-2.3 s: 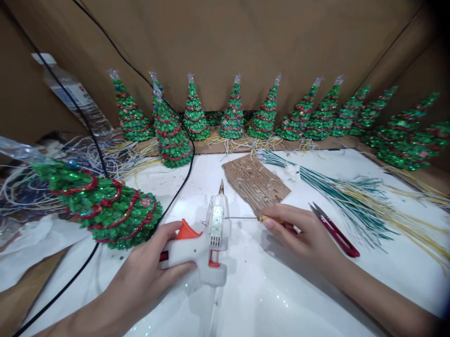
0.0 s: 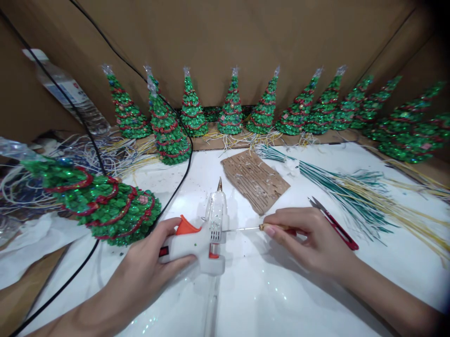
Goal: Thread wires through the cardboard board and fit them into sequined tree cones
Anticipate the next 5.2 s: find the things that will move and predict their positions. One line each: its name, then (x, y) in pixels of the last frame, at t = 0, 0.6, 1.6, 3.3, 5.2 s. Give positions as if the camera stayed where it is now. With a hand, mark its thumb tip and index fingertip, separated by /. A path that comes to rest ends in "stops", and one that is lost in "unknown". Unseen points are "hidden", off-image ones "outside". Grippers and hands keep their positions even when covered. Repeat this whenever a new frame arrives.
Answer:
white hot glue gun with orange trigger: (207, 238) (206, 237) (207, 239) hidden (219, 252)
wooden-handled awl: (264, 227) (263, 229) (266, 216) (299, 198) (310, 193)
right hand: (265, 227)/(274, 245) (264, 228)/(275, 247) (266, 215)/(269, 232) (303, 199)/(305, 211) (310, 193)/(306, 198)

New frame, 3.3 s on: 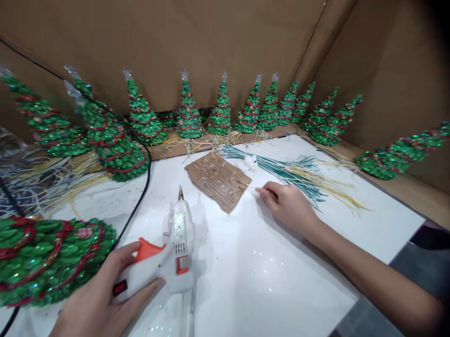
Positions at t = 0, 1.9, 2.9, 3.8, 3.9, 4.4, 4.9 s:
wooden-handled awl: (259, 190) (266, 184) (271, 178) (285, 179) (283, 179) (285, 176) (280, 180)
right hand: (262, 190)/(265, 200) (265, 184)/(264, 188) (272, 179)/(270, 182) (293, 174)/(280, 185) (290, 174)/(280, 187) (291, 173)/(282, 183) (285, 176)/(280, 186)

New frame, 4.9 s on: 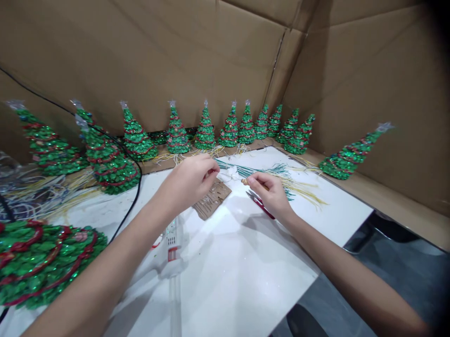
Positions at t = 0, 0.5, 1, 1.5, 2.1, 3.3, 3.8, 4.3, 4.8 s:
wooden-handled awl: (245, 182) (245, 183) (251, 183) (254, 178) (231, 190) (170, 202) (170, 211) (173, 215) (195, 205)
left hand: (216, 172)/(219, 177) (209, 172)/(214, 176) (191, 164)/(197, 165) (206, 155)/(215, 140) (138, 270)/(148, 247) (133, 282)/(146, 256) (133, 283)/(145, 258) (133, 284)/(144, 259) (135, 283)/(147, 257)
right hand: (247, 178)/(248, 187) (247, 178)/(246, 191) (247, 178)/(252, 196) (254, 174)/(255, 190) (232, 192)/(235, 197) (166, 201)/(181, 204) (164, 211)/(176, 212) (169, 218)/(175, 218) (188, 205)/(197, 210)

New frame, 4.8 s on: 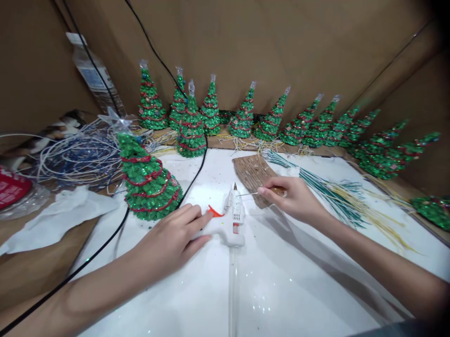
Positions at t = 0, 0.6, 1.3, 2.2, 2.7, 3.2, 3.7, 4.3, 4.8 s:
white hot glue gun with orange trigger: (229, 225) (229, 222) (230, 222) (230, 222) (230, 222) (230, 223) (230, 224) (230, 223) (249, 226)
wooden-handled awl: (264, 192) (261, 200) (260, 205) (261, 209) (262, 210) (271, 210) (289, 213) (305, 203) (321, 199)
left hand: (208, 235)/(215, 219) (206, 234)/(214, 219) (207, 234)/(215, 218) (208, 234)/(215, 218) (207, 234)/(216, 219) (207, 233)/(216, 220) (207, 236)/(215, 220) (208, 235)/(214, 220) (244, 225)/(250, 202)
right hand: (259, 189)/(262, 196) (258, 198)/(261, 206) (256, 203)/(260, 211) (256, 207)/(270, 219) (256, 209)/(279, 222) (266, 208)/(271, 223) (284, 208)/(285, 216) (302, 201)/(301, 207) (319, 196)/(314, 203)

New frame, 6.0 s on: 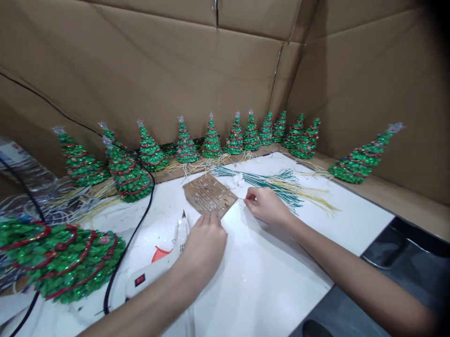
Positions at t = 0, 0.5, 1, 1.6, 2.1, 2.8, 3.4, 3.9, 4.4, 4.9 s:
wooden-handled awl: (247, 199) (245, 203) (243, 203) (243, 207) (242, 211) (244, 205) (240, 206) (240, 210) stops
left hand: (221, 231)/(219, 227) (219, 233)/(219, 232) (219, 233)/(220, 223) (219, 234)/(221, 227) (216, 236)/(219, 232) (220, 231)/(218, 236) (219, 207)/(223, 198) (216, 211)/(221, 220) (212, 210)/(223, 215) (213, 213)/(216, 218)
right hand: (248, 200)/(247, 203) (246, 204)/(245, 208) (244, 205)/(243, 209) (247, 209)/(243, 213) (247, 214)/(247, 221) (242, 205)/(247, 208) (238, 206)/(242, 212) (239, 211)/(240, 217) stops

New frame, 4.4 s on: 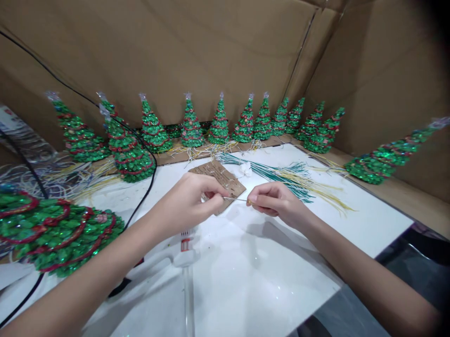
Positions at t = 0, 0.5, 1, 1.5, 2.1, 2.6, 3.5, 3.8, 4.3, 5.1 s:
wooden-handled awl: (250, 201) (249, 203) (252, 198) (257, 192) (259, 192) (262, 186) (254, 196) (253, 199) (256, 199) (260, 192)
left hand: (219, 197)/(231, 204) (220, 201)/(223, 206) (223, 195)/(219, 202) (224, 183)/(219, 191) (224, 182)/(222, 188) (218, 163)/(214, 176) (211, 189)/(215, 197) (203, 197)/(215, 203) (209, 192)/(218, 199) (210, 164)/(206, 171)
right hand: (248, 200)/(248, 208) (248, 202)/(249, 209) (249, 199)/(251, 204) (255, 197)/(256, 194) (257, 194)/(258, 196) (261, 187)/(261, 189) (249, 199)/(250, 196) (253, 201)/(247, 202) (252, 201)/(251, 200) (254, 195)/(255, 193)

